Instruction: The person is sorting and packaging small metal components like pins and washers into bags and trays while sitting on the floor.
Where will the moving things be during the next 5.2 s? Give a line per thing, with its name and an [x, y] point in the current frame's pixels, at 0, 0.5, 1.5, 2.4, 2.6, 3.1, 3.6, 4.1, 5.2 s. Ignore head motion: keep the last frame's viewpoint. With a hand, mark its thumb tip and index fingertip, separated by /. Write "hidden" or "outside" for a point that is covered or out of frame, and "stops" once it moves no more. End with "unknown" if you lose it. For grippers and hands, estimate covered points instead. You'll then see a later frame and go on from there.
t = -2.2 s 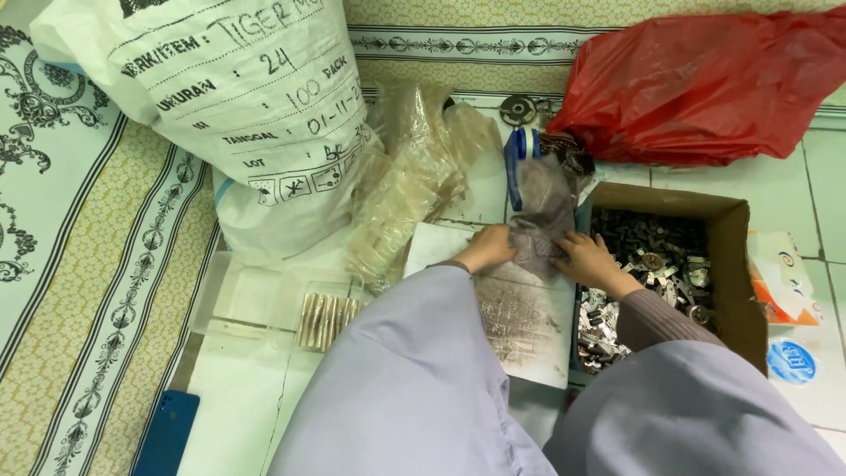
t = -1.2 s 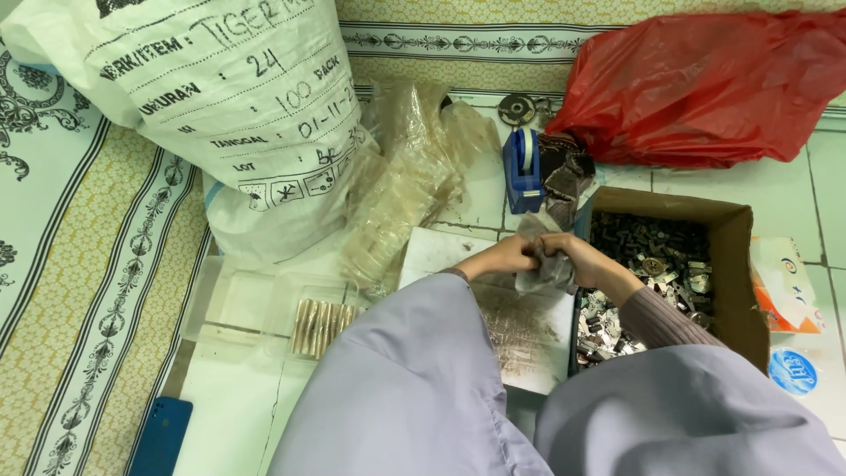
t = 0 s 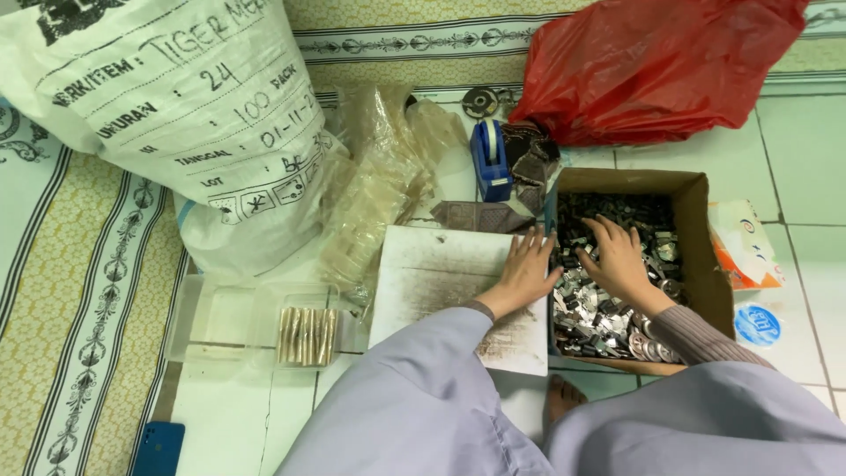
small bunch of metal pins: hidden hidden hidden hidden hidden [604, 267] [526, 270] [504, 271] [487, 272]
left hand: [562, 271]/[554, 235] [586, 315]/[597, 287] [596, 307]/[597, 267] [583, 304]/[597, 281] [578, 299]/[589, 283] [604, 276]/[615, 268] [520, 272]/[519, 261] [494, 278]/[492, 266] [576, 313]/[587, 284]
right hand: [576, 251]/[585, 218] [618, 343]/[617, 305] [618, 305]/[636, 270] [608, 309]/[606, 295] [617, 299]/[608, 293] [616, 264]/[615, 259] [543, 280]/[541, 270] [513, 284]/[517, 272] [605, 320]/[593, 290]

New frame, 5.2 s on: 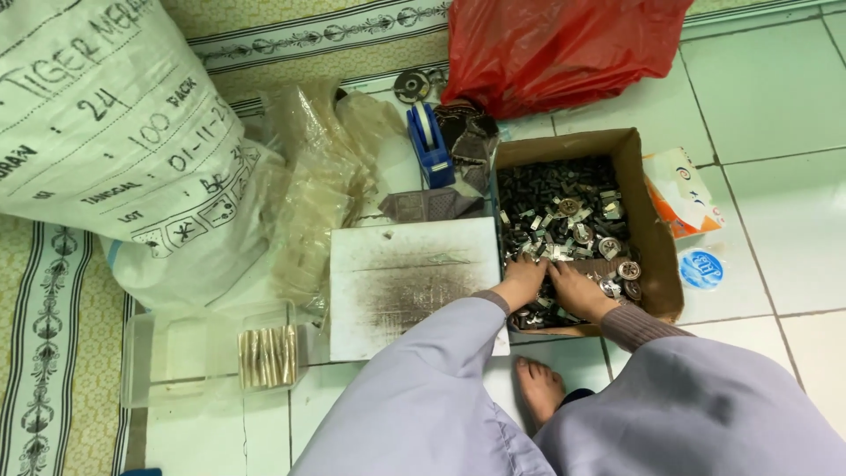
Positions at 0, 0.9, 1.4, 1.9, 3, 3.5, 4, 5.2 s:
small bunch of metal pins: hidden [557, 252] [523, 239] [455, 261] [443, 262] [443, 262] [443, 262] hidden
small bunch of metal pins: hidden hidden hidden hidden hidden hidden [551, 258] [448, 262]
left hand: [535, 289]/[541, 258] [549, 265]/[546, 241] [515, 242]/[517, 231] [436, 269]/[441, 262] [543, 287]/[546, 247] [532, 279]/[535, 270] [551, 270]/[548, 252] [442, 269]/[440, 260]
right hand: [562, 292]/[547, 263] [566, 249]/[563, 250] [534, 249]/[528, 241] [469, 269]/[459, 261] [548, 290]/[548, 257] [552, 285]/[549, 262] [553, 262]/[552, 253] [464, 273]/[459, 262]

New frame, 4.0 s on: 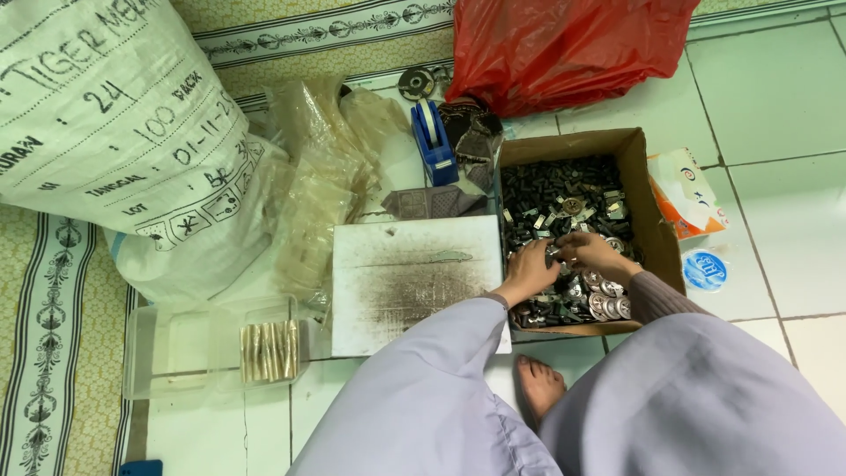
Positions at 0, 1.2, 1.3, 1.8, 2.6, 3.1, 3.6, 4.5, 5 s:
small bunch of metal pins: [555, 251] [452, 254] [453, 253] hidden hidden hidden hidden hidden hidden
left hand: [555, 263]/[552, 245] [446, 261]/[445, 252] [446, 260]/[447, 250] [538, 242]/[545, 224] [539, 268]/[538, 249] [539, 271]/[536, 252] [547, 256]/[542, 252] [541, 255]/[545, 251] [566, 258]/[566, 252]
right hand: [557, 255]/[556, 246] [469, 266]/[464, 254] [469, 265]/[465, 252] [548, 221]/[559, 201] [561, 277]/[560, 247] [559, 261]/[557, 240] [555, 258]/[552, 246] [556, 257]/[555, 248] [574, 252]/[569, 243]

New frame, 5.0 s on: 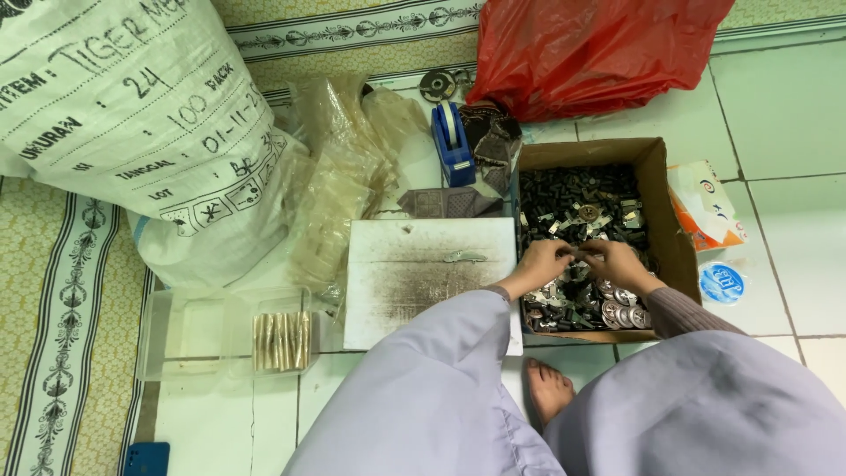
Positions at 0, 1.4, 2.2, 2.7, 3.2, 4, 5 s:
small bunch of metal pins: [576, 253] [455, 265] hidden hidden hidden hidden hidden
small bunch of metal pins: hidden hidden hidden hidden hidden [552, 221] [441, 268]
left hand: [573, 265]/[573, 259] [445, 279]/[440, 255] [547, 310]/[552, 272] [538, 293]/[543, 275] [561, 326]/[563, 291] [567, 280]/[560, 257] [433, 272]/[432, 263]
right hand: [581, 259]/[576, 250] [467, 277]/[465, 257] [566, 265]/[561, 236] [582, 251]/[578, 227] [573, 250]/[577, 220] [557, 235]/[552, 224] [459, 274]/[443, 263]

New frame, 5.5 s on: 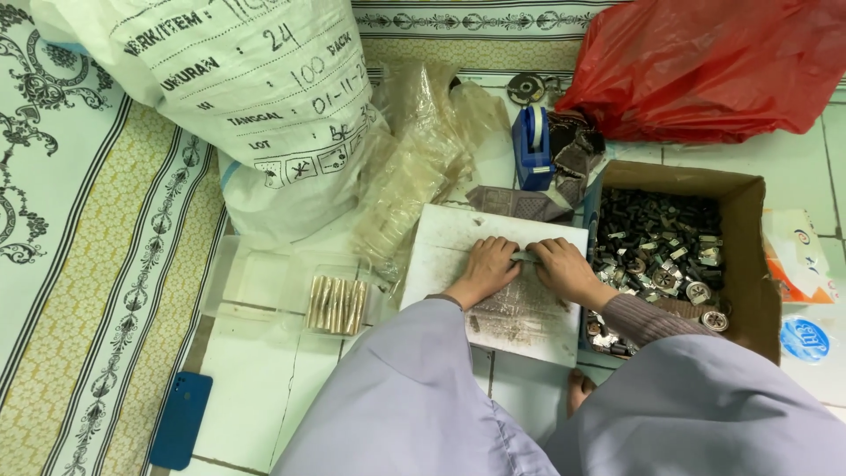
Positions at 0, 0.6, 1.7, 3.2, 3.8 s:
left hand: [519, 263]/[516, 247] [612, 286]/[620, 268] [603, 341]/[613, 319] [638, 266]/[627, 253] [636, 267]/[634, 263]
right hand: [542, 267]/[530, 247] [632, 261]/[644, 241] [631, 342]/[632, 319] [663, 264]/[657, 263] [646, 278]/[633, 270]

